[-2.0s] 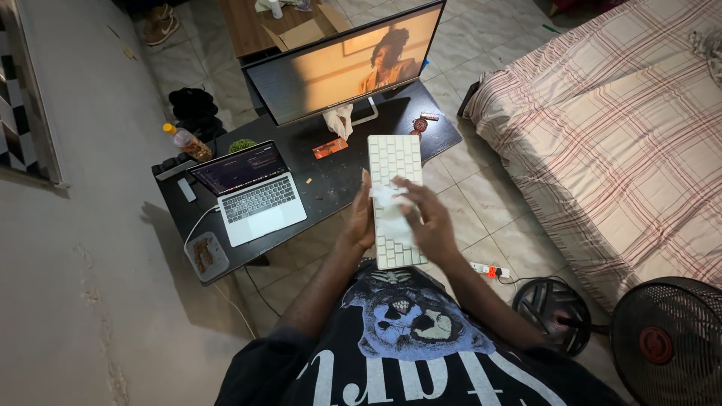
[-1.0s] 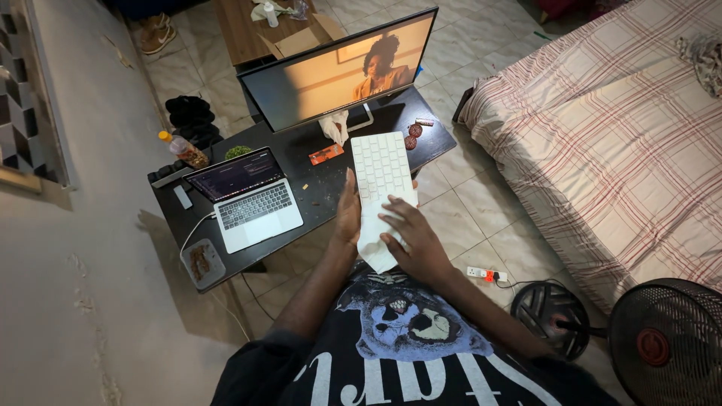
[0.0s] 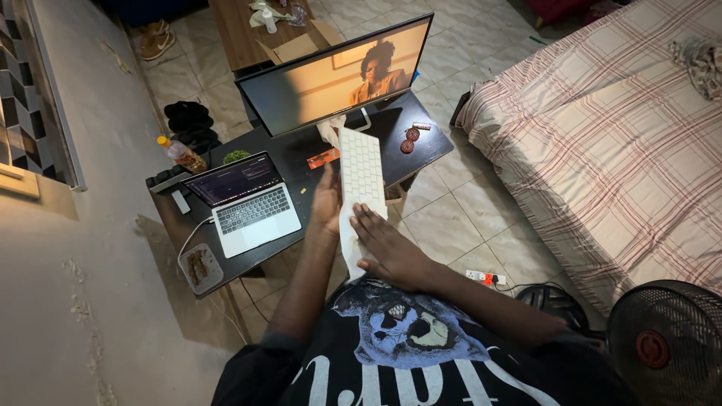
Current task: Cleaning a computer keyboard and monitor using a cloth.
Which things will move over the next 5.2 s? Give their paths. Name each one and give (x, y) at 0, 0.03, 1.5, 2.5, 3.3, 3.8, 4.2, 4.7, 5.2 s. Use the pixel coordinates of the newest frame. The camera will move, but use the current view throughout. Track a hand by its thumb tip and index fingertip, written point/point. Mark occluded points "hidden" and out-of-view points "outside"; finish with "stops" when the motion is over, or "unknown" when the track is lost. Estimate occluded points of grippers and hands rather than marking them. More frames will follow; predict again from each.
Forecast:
white wireless keyboard: (363, 194) (363, 194) (410, 185) (427, 162) (424, 173) (422, 175) (435, 185) (443, 187) (444, 198)
white cleaning wipe: (358, 242) (357, 242) (407, 242) (428, 205) (437, 210) (438, 212) (446, 217) (444, 222) (455, 175)
left hand: (325, 163)/(363, 160) (330, 164)/(364, 161) (358, 179)/(408, 155) (416, 155)/(434, 150) (394, 164)/(426, 142) (391, 166)/(421, 144) (411, 175)/(438, 161) (415, 180)/(443, 165) (428, 187)/(436, 174)
right hand: (357, 265)/(354, 218) (356, 261)/(353, 215) (407, 262)/(396, 216) (431, 213)/(430, 174) (435, 229)/(438, 185) (439, 227)/(447, 178) (445, 214)/(454, 173) (445, 226)/(448, 185) (445, 192)/(447, 156)

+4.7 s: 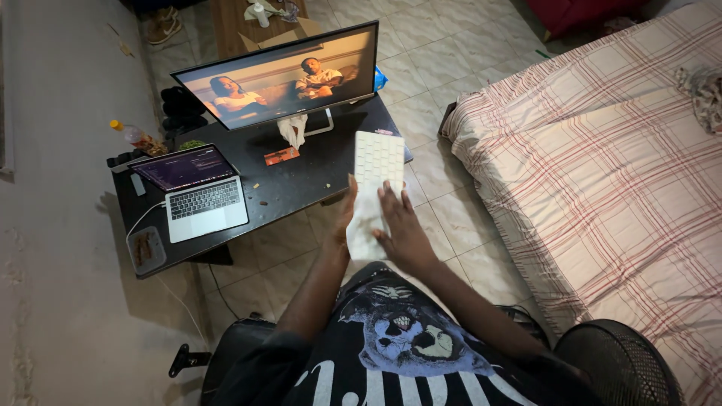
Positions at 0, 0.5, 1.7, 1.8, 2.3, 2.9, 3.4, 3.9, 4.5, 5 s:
white wireless keyboard: (377, 194) (384, 206) (370, 175) (367, 167) (363, 128) (349, 144) (336, 126) (339, 119) (355, 133) (370, 149)
white cleaning wipe: (369, 229) (388, 183) (377, 163) (377, 156) (373, 126) (356, 141) (344, 109) (345, 120) (369, 122) (381, 137)
left hand: (345, 183)/(383, 172) (364, 192)/(383, 181) (361, 158)/(365, 149) (359, 152)/(364, 143) (106, 129)/(243, 108) (221, 142)/(279, 129) (205, 188)/(253, 177) (257, 62)/(306, 44) (327, 103)/(357, 102) (265, 121)/(321, 107)
right hand: (369, 233)/(379, 193) (376, 199)/(383, 163) (377, 175)/(378, 169) (375, 169)/(372, 165) (373, 142)/(372, 135) (356, 138)/(353, 135) (335, 134)/(336, 127) (347, 129)/(350, 116) (376, 128)/(367, 127) (386, 140)/(382, 126)

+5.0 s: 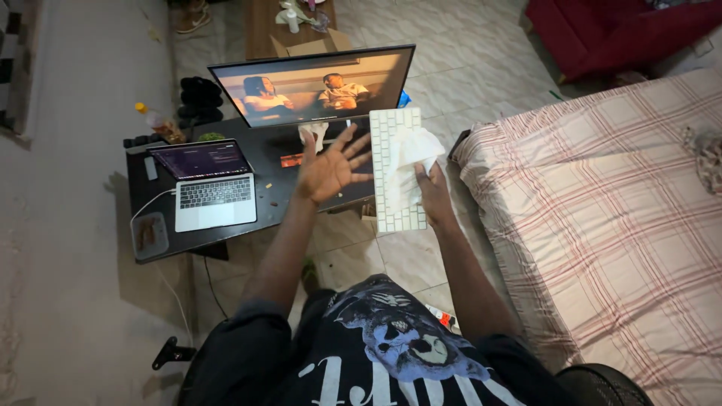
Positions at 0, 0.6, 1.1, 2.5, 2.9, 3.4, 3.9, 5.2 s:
white wireless keyboard: (398, 170) (370, 152) (363, 150) (417, 170) (410, 159) (411, 164) stops
white cleaning wipe: (411, 160) (394, 145) (367, 130) (430, 145) (398, 189) (428, 151) (422, 144) (438, 111)
left hand: (303, 130)/(359, 123) (339, 130)/(367, 130) (339, 130)/(363, 132) (383, 145)/(414, 143) (378, 134)/(426, 141) (385, 142)/(413, 150) (388, 151)/(409, 155) (390, 155)/(411, 159)
right hand: (416, 164)/(413, 149) (392, 153)/(387, 146) (349, 154)/(352, 122) (401, 160)/(405, 126) (384, 209)/(384, 176) (402, 169)/(418, 135) (397, 166)/(410, 131) (414, 130)/(427, 98)

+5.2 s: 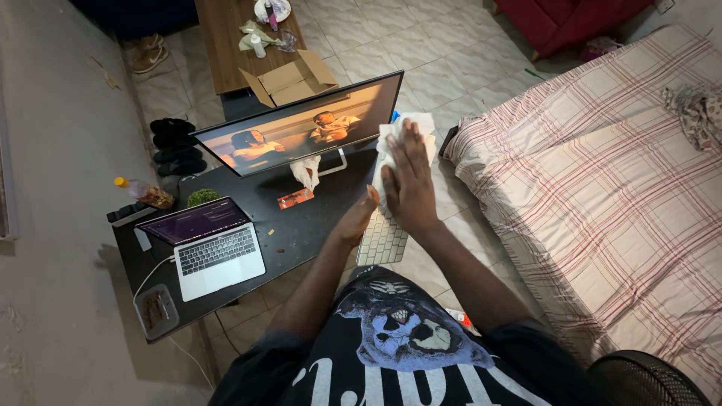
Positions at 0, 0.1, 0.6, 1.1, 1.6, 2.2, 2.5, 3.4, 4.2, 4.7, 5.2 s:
white wireless keyboard: (393, 194) (393, 193) (391, 191) (382, 188) (383, 191) (385, 194) (380, 194) (348, 196) (334, 184) (325, 185) (332, 189)
white cleaning wipe: (407, 142) (406, 141) (411, 139) (390, 146) (400, 145) (399, 153) (394, 151) (321, 206) (303, 197) (301, 188) (325, 153)
left hand: (369, 187)/(391, 182) (368, 185)/(392, 180) (366, 184)/(389, 176) (354, 178)/(380, 171) (358, 182)/(383, 174) (360, 182)/(382, 173) (355, 183)/(379, 174) (331, 189)/(350, 182) (329, 167)/(342, 164) (321, 170)/(321, 150) (326, 166)/(330, 149)
right hand: (387, 165)/(393, 132) (383, 168)/(388, 136) (387, 161)/(394, 130) (370, 176)/(375, 145) (376, 171)/(385, 140) (376, 178)/(383, 147) (372, 178)/(378, 147) (318, 224)/(314, 192) (304, 196)/(321, 162) (304, 185)/(317, 151) (325, 157)/(340, 132)

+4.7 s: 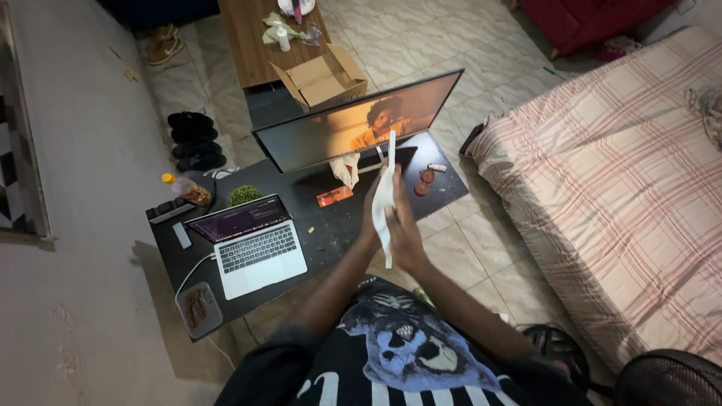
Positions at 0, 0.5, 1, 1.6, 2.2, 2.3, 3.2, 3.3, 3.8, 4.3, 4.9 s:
white wireless keyboard: (390, 200) (399, 203) (388, 201) (449, 220) (501, 256) (504, 258) (535, 287) (534, 289) (502, 281) (509, 288) (465, 250)
white cleaning wipe: (382, 206) (401, 170) (385, 233) (450, 174) (512, 198) (511, 196) (552, 213) (549, 218) (519, 304) (529, 232) (474, 321)
left hand: (388, 185)/(385, 164) (395, 181)/(394, 162) (381, 174)/(387, 170) (444, 190)/(439, 174) (502, 225)/(489, 205) (504, 230)/(491, 209) (546, 264)/(529, 235) (542, 269)/(527, 239) (499, 254)/(490, 232) (511, 261)/(504, 237) (449, 228)/(486, 222)
right hand: (387, 204)/(398, 169) (405, 175)/(414, 148) (391, 228)/(395, 198) (455, 212)/(451, 187) (503, 216)/(516, 186) (505, 215)/(509, 190) (565, 225)/(537, 210) (556, 229)/(529, 215) (527, 316)/(521, 273) (534, 255)/(518, 227) (475, 339)/(470, 306)

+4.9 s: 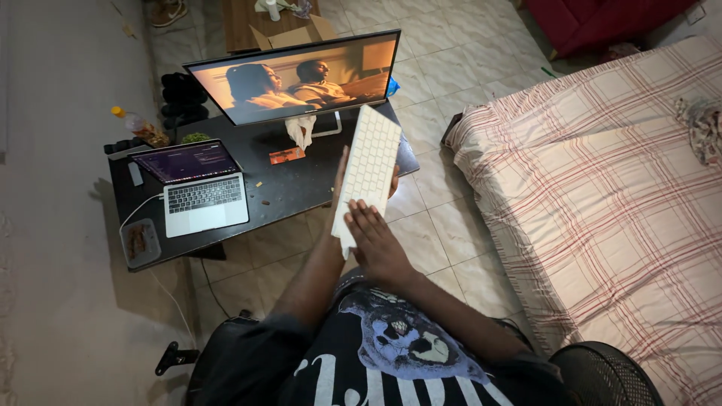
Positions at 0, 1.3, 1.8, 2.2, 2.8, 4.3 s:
white wireless keyboard: (365, 175) (354, 173) (360, 174) (364, 175) (346, 162) (355, 165)
white cleaning wipe: (350, 231) (369, 221) (374, 191) (379, 180) (386, 221) (415, 170)
left hand: (352, 151)/(388, 150) (327, 174)/(355, 162) (332, 179)/(360, 168) (336, 176)/(363, 164) (335, 167)/(339, 152) (334, 167)/(342, 153)
right hand: (350, 249)/(346, 215) (365, 223)/(377, 189) (369, 201)/(388, 168) (377, 189)/(392, 157) (386, 205)/(380, 199) (415, 178)/(415, 166)

